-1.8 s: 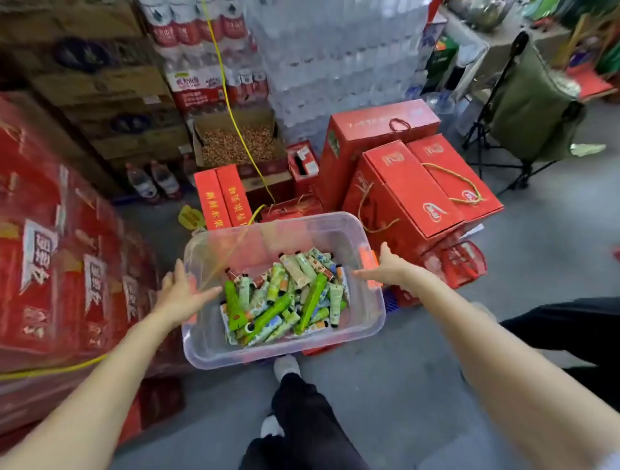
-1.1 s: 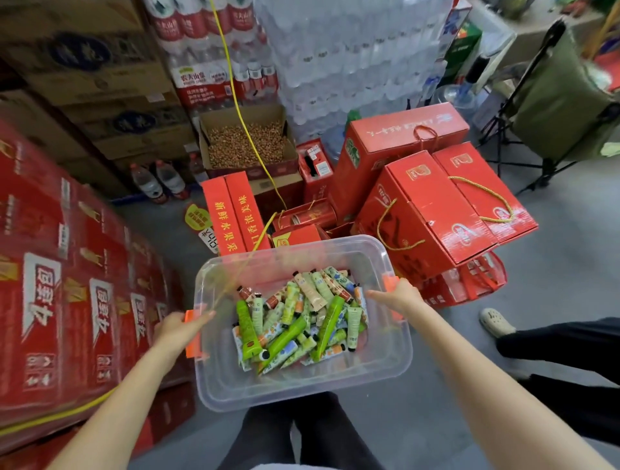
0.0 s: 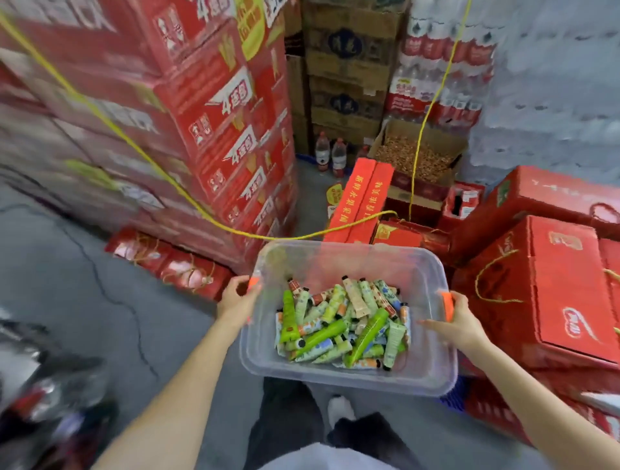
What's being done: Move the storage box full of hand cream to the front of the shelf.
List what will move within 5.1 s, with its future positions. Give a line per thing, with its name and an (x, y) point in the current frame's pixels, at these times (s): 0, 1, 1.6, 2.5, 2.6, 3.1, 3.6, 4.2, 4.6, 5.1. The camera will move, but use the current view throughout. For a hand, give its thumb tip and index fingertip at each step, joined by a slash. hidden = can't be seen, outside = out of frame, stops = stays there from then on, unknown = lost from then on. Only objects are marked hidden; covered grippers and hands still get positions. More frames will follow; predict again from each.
clear plastic storage box with orange latches: (348, 318) (105, 383) (16, 300) outside outside outside outside outside outside outside
large bright green tube: (321, 337) (101, 431) (23, 336) outside outside outside outside outside outside outside
left hand: (262, 283)/(253, 280) outside outside outside outside outside outside outside outside outside
right hand: (419, 324)/(450, 296) (166, 316)/(182, 280) (65, 244)/(75, 221) outside outside outside outside outside outside outside

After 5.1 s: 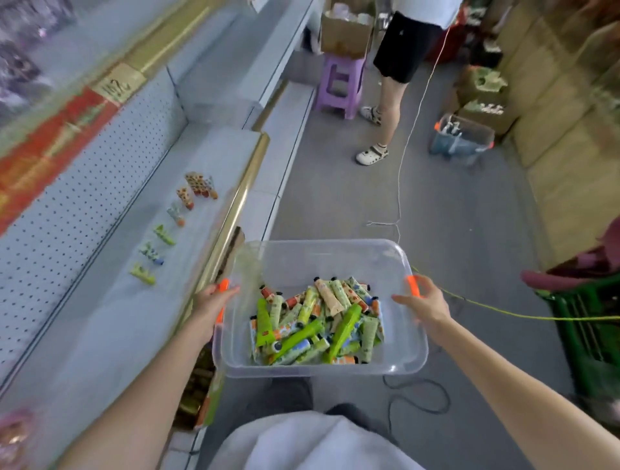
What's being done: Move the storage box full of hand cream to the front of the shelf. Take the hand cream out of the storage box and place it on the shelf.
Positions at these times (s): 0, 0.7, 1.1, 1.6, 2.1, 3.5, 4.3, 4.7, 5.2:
clear plastic storage box with orange latches: (320, 308) (332, 210) (329, 219) (292, 221) (276, 219) (279, 249) (282, 264) (284, 263) (280, 269)
large bright green tube: (299, 336) (324, 245) (334, 254) (293, 253) (287, 250) (287, 271) (286, 281) stops
left hand: (239, 288)/(232, 287) (274, 236)/(271, 241) (289, 259)/(295, 260) (243, 256)/(241, 265) (246, 267)/(246, 280) (260, 284)/(253, 298) (259, 293)/(259, 296) (259, 289)/(256, 297) (261, 295)/(259, 298)
right hand: (392, 296)/(410, 276) (363, 179)/(360, 162) (338, 179)/(334, 170) (312, 183)/(310, 170) (283, 179)/(277, 172) (284, 220)/(271, 207) (283, 236)/(276, 225) (284, 233)/(279, 222) (281, 238)/(279, 228)

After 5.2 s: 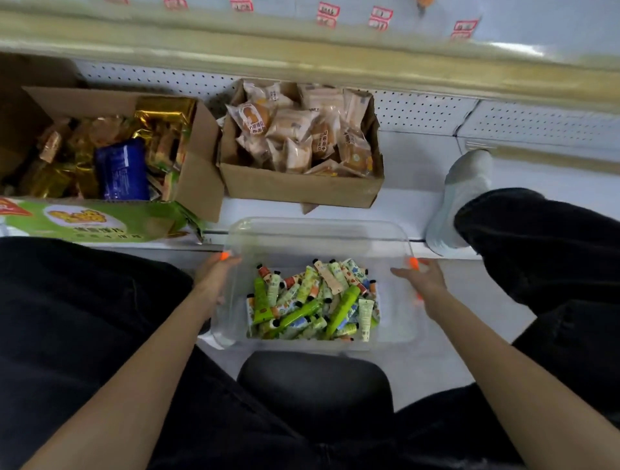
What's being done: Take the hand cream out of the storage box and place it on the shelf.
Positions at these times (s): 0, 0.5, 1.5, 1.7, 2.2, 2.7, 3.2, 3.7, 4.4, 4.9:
clear plastic storage box with orange latches: (318, 285) (314, 285) (307, 283) (307, 286) (306, 283) (303, 281) (300, 281) (300, 277) (295, 276) (287, 275)
large bright green tube: (299, 312) (292, 314) (288, 311) (287, 313) (287, 313) (287, 313) (284, 310) (276, 301) (276, 302) (284, 300)
left hand: (241, 256)/(237, 256) (238, 258)/(234, 263) (229, 277)/(226, 267) (230, 277)/(224, 270) (226, 274)/(223, 269) (228, 275)/(225, 265) (227, 276)/(222, 267) (228, 275)/(223, 266) (225, 277)/(221, 266) (224, 269)/(222, 265)
right hand: (391, 268)/(417, 259) (377, 279)/(398, 268) (365, 279)/(384, 260) (326, 295)/(338, 284) (308, 315)/(320, 322) (290, 311)/(306, 326) (281, 311)/(289, 320) (268, 297)/(285, 308) (271, 291)/(296, 304) (281, 279)/(301, 290)

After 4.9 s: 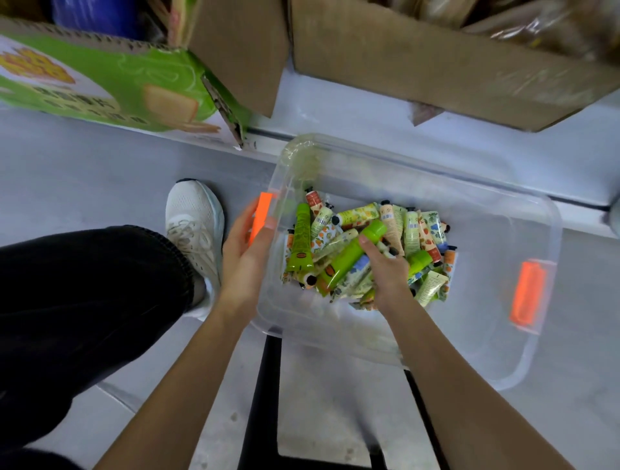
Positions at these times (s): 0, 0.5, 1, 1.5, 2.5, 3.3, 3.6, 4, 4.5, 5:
clear plastic storage box with orange latches: (402, 260) (516, 327) (516, 327) (516, 327) hidden hidden hidden hidden hidden hidden
large bright green tube: (351, 255) (441, 160) hidden hidden hidden hidden hidden hidden hidden hidden
small blue floral tube: (356, 274) (438, 231) hidden hidden hidden hidden hidden hidden hidden hidden
left hand: (276, 208)/(272, 196) (484, 209)/(427, 206) unknown
right hand: (356, 228)/(373, 242) (457, 125)/(432, 150) unknown

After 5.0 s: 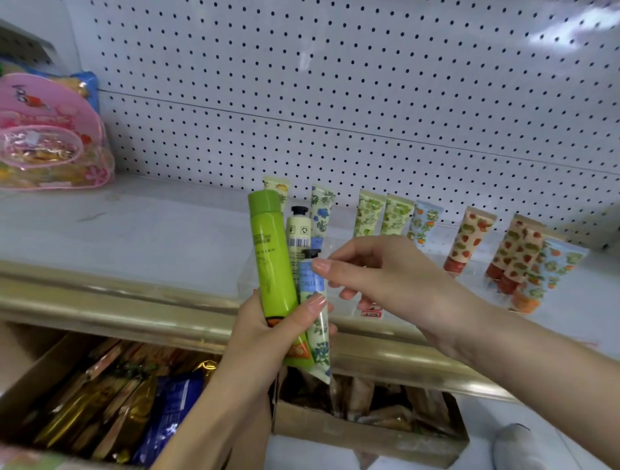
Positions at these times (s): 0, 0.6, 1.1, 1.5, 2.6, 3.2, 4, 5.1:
large bright green tube: (277, 277) (199, 278) (207, 280) (207, 270) (214, 270) (218, 270) (257, 288) (303, 254)
small blue floral tube: (315, 315) (344, 274) (385, 206) (357, 192) (344, 217) (344, 225) stops
small green leaf-patterned tube: (298, 242) (232, 257) (246, 266) (249, 259) (260, 258) (262, 262) (338, 260) (420, 228)
left hand: (325, 303)/(321, 289) (235, 274)/(254, 271) (242, 280)/(255, 299) (244, 267)/(255, 275) (248, 267)/(261, 270) (252, 272)/(266, 278) (307, 298)/(309, 285) (332, 284)/(330, 252)
right hand: (306, 261)/(317, 276) (347, 219)/(316, 244) (369, 239)/(375, 214) (354, 178)/(368, 183) (334, 202)/(356, 187) (343, 196)/(347, 180) (331, 238)/(315, 253) (421, 221)/(427, 223)

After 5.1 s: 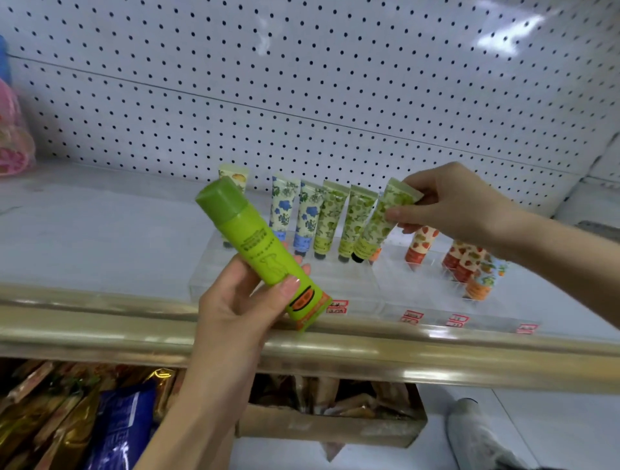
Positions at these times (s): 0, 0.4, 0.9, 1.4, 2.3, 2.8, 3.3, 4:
large bright green tube: (263, 252) (265, 272) (265, 273) (284, 281) outside (548, 214) (510, 227) (501, 224)
small green leaf-patterned tube: (384, 221) (366, 224) (360, 234) (352, 237) stops
left hand: (295, 284)/(292, 249) (299, 290)/(280, 252) (309, 286)/(276, 257) (298, 284)/(296, 265) outside/(579, 336) (529, 363)/(478, 291) (487, 371)/(437, 315) (494, 372)/(442, 315)
right hand: (385, 213)/(391, 215) (368, 211)/(379, 213) (358, 221)/(376, 222) (379, 208)/(388, 196) outside (564, 191)/(571, 197) (521, 201)/(522, 206) (509, 201)/(510, 205)

